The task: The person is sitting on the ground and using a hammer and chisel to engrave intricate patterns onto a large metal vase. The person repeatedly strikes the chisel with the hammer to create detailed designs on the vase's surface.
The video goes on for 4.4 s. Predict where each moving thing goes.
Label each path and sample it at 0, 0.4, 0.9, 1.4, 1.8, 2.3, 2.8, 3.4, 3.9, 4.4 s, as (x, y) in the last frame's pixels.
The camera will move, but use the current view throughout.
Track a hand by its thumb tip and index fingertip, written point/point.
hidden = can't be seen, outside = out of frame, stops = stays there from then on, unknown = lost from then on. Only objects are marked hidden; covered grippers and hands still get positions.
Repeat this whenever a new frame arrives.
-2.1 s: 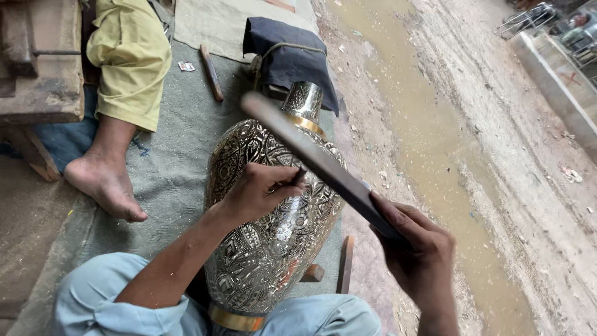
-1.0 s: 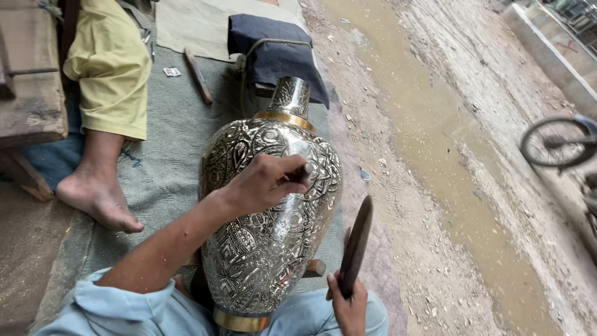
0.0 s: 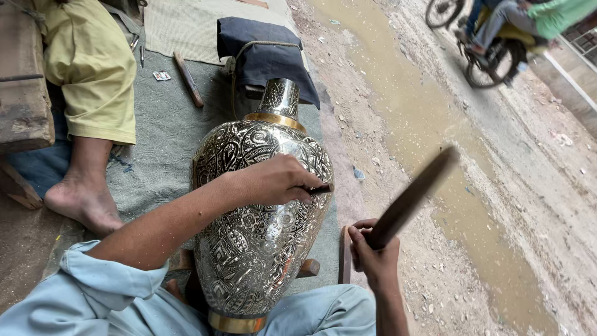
long flat wooden striking stick: (407, 205) (399, 214) (359, 203) (402, 218) (401, 244) (355, 220) (365, 232) (354, 243) (363, 247) (391, 255)
small metal chisel: (319, 189) (317, 190) (322, 190) (318, 198) (316, 198) (312, 202) (313, 208) (310, 207) (307, 216) (286, 147)
left hand: (310, 203)/(318, 193) (307, 205)/(318, 193) (309, 203)/(319, 193) (305, 210)/(318, 199) (302, 210)/(315, 200) (299, 214)/(312, 206) (296, 217)/(309, 209) (294, 216)/(306, 210) (292, 219)/(306, 218) (290, 167)/(295, 151)
right hand: (352, 228)/(355, 226) (341, 234)/(344, 231) (349, 241)/(354, 241) (346, 235)/(347, 233) (345, 257)/(347, 253) (343, 249)/(350, 247) (336, 242)/(340, 239) (333, 254)/(338, 251) (338, 245)/(342, 243) (350, 263)/(352, 264)

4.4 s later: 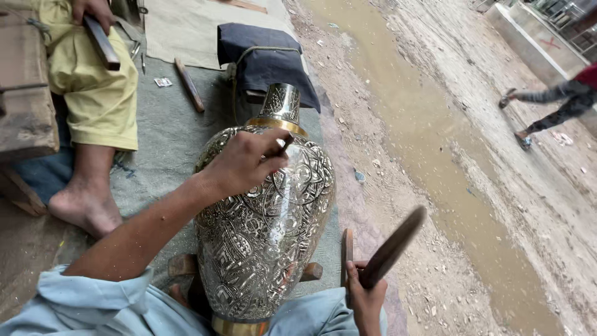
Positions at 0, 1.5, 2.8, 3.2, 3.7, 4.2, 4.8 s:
long flat wooden striking stick: (392, 250) (390, 204) (402, 215) (376, 235) (390, 222) (353, 230) (379, 227)
small metal chisel: (283, 147) (322, 188) (319, 194) (318, 197) (319, 202) (320, 208) (314, 209)
left hand: (287, 165)/(292, 150) (315, 201)/(329, 187) (310, 208)/(323, 195) (309, 210)/(320, 202) (307, 215)/(320, 206) (304, 218)/(318, 208) (299, 221)/(316, 213)
right hand: (352, 260)/(353, 260) (351, 240)/(355, 237) (346, 239)/(346, 238) (344, 266)/(348, 263) (343, 244)/(346, 241) (345, 253)/(354, 248) (346, 237)/(350, 233)

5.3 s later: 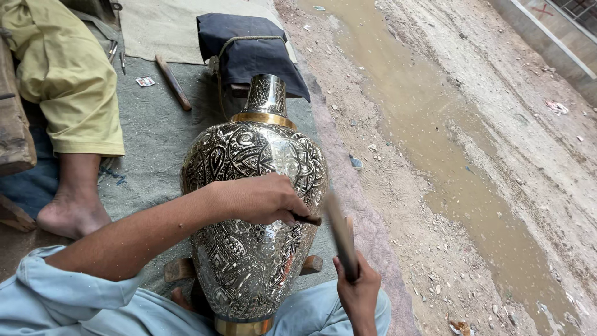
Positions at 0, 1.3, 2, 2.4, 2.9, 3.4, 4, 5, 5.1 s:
long flat wooden striking stick: (341, 237) (338, 242) (355, 200) (284, 145) (236, 140) (263, 151) (255, 149) (228, 159) (214, 148)
small metal chisel: (308, 219) (301, 221) (204, 171) (201, 185) (209, 183) (211, 184) (205, 188) (213, 191) (210, 192)
left hand: (291, 225)/(309, 219) (284, 226)/(301, 221) (218, 175)/(214, 168) (215, 190)/(211, 182) (223, 188)/(221, 182) (223, 191)/(221, 185) (218, 192)/(217, 184) (226, 195)/(224, 189) (224, 195)/(223, 189)
right hand: (334, 259)/(343, 252) (338, 261)/(344, 256) (340, 226)/(344, 222) (327, 172)/(320, 166) (292, 139)/(296, 152) (291, 147)/(309, 159) (289, 145)/(299, 154) (274, 146)/(275, 158) (271, 146)/(270, 154)

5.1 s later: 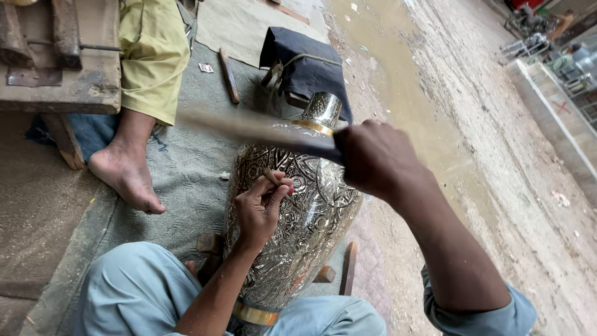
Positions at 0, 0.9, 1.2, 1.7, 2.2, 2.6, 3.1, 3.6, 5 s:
long flat wooden striking stick: (298, 142) (311, 163) (307, 153) (291, 167) (327, 164) (257, 107) (338, 195) (289, 182) (290, 198)
left hand: (285, 185)/(286, 179) (284, 186)/(283, 181) (284, 187)/(285, 183) (285, 187)/(283, 183) (285, 191)/(283, 189) (282, 192)/(280, 191) (283, 192)/(280, 188) (283, 194)/(278, 188) (281, 206)/(279, 203)
right hand: (350, 154)/(347, 160) (353, 159)/(357, 173) (353, 156)/(354, 168) (342, 161)/(340, 171) (358, 159)/(356, 160) (361, 205)/(377, 151) (383, 210)/(336, 176) (361, 215)/(309, 170) (375, 233)/(351, 194)

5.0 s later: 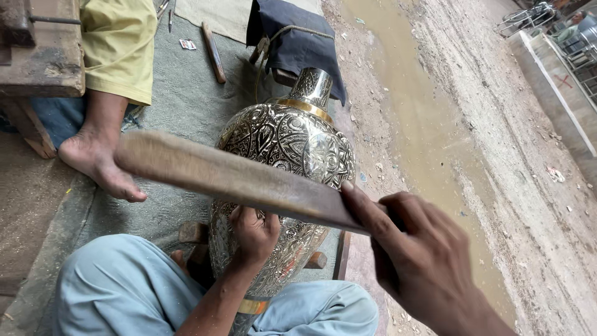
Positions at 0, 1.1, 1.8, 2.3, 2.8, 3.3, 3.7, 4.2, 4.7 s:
long flat wooden striking stick: (280, 193) (317, 213) (316, 213) (306, 217) (341, 211) (374, 193) (380, 142) (320, 79) (323, 117)
small metal chisel: hidden hidden hidden hidden (244, 143) (283, 121) (293, 126) stops
left hand: (271, 199)/(269, 196) (278, 202)/(276, 190) (284, 201)/(282, 189) (288, 201)/(286, 192) (255, 144)/(250, 135) (289, 135)/(292, 123) (294, 143)/(302, 127) (295, 145)/(299, 138) (293, 143)/(297, 135)
right hand: (372, 230)/(347, 188) (353, 240)/(321, 202) (370, 239)/(335, 202) (353, 245)/(323, 207) (334, 266)/(350, 240) (348, 258)/(375, 220) (377, 207)/(404, 171) (356, 145)/(365, 102) (360, 166)/(355, 125)

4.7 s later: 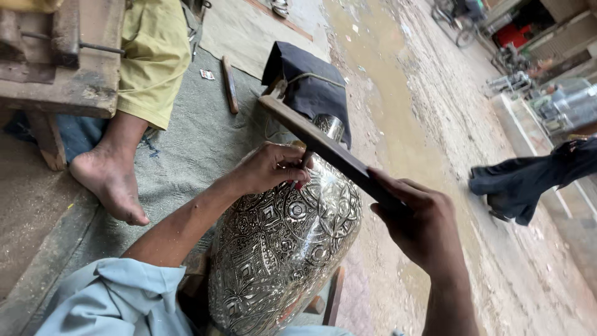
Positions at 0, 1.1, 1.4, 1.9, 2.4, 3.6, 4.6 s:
long flat wooden striking stick: (338, 159) (342, 149) (337, 163) (323, 151) (325, 156) (303, 135) (305, 155)
small metal chisel: (305, 161) (300, 169) (299, 167) (290, 167) (288, 170) (287, 175) (282, 179)
left hand: (305, 178)/(309, 171) (301, 183)/(304, 177) (301, 183)/(302, 177) (293, 183)/(295, 175) (292, 184)/(295, 180) (292, 187)/(295, 182) (289, 192)/(291, 186)
right hand: (369, 208)/(367, 169) (372, 201)/(381, 163) (369, 214)/(366, 184) (361, 200)/(362, 161) (361, 207)/(351, 174) (356, 202)/(352, 158) (352, 200)/(343, 165)

